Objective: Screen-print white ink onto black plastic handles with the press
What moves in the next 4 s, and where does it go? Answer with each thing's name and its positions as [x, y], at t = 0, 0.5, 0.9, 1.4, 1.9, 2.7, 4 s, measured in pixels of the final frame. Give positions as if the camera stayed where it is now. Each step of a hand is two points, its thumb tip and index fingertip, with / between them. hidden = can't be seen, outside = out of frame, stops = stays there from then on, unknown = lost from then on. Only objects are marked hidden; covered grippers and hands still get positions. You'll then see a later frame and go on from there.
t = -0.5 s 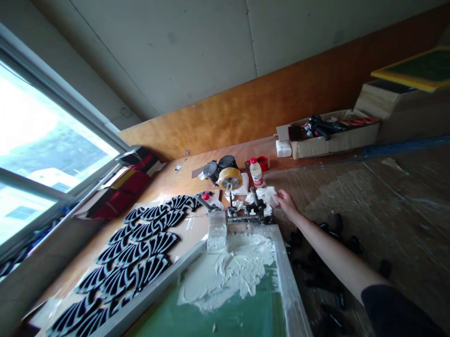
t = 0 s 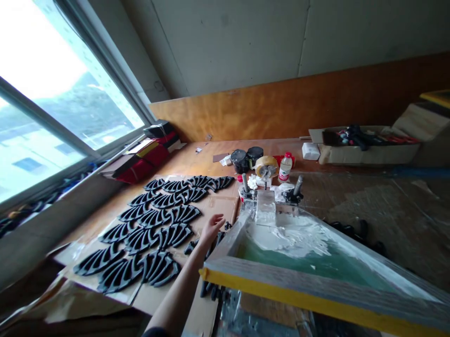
aluminium printing screen with yellow-taped edge: [295, 251] [295, 251] [300, 238] [305, 242] [306, 241] [292, 248] [295, 297]
white tissue: [308, 212] [295, 251] [275, 309] [276, 334] [269, 326] [397, 336] hidden

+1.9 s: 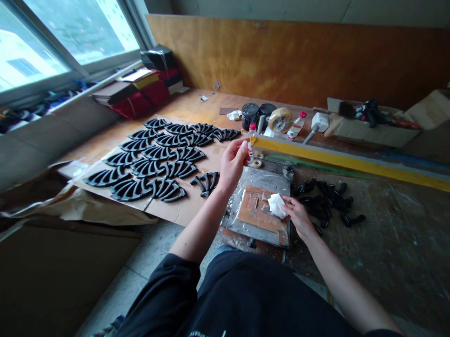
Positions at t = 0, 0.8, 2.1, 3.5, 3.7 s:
aluminium printing screen with yellow-taped edge: [320, 157] [306, 163] [291, 203] [275, 206] [275, 207]
clear plastic squeegee: [280, 144] [280, 144] [280, 144] [267, 204] [267, 206]
white tissue: [277, 205] [346, 236] hidden [347, 230] [347, 230]
left hand: [247, 144]/[252, 146] [254, 143]/[258, 152] [246, 183]/[249, 189] [243, 208]/[241, 202] [243, 209]/[241, 202]
right hand: [279, 205]/[280, 199] [346, 238]/[349, 233] unknown

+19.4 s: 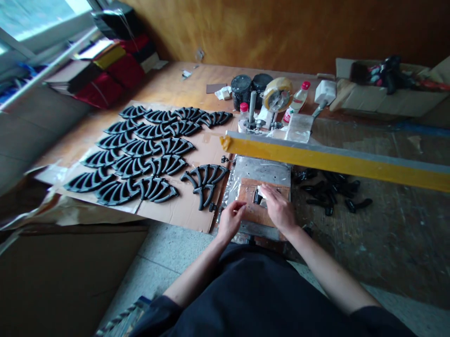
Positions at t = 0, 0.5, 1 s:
white tissue: [263, 191] [254, 197] [251, 206]
left hand: [246, 207]/[248, 206] [231, 207]/[231, 206] [223, 206]/[223, 205]
right hand: [268, 198]/[259, 190] [258, 207]/[250, 199] [255, 212]/[246, 206]

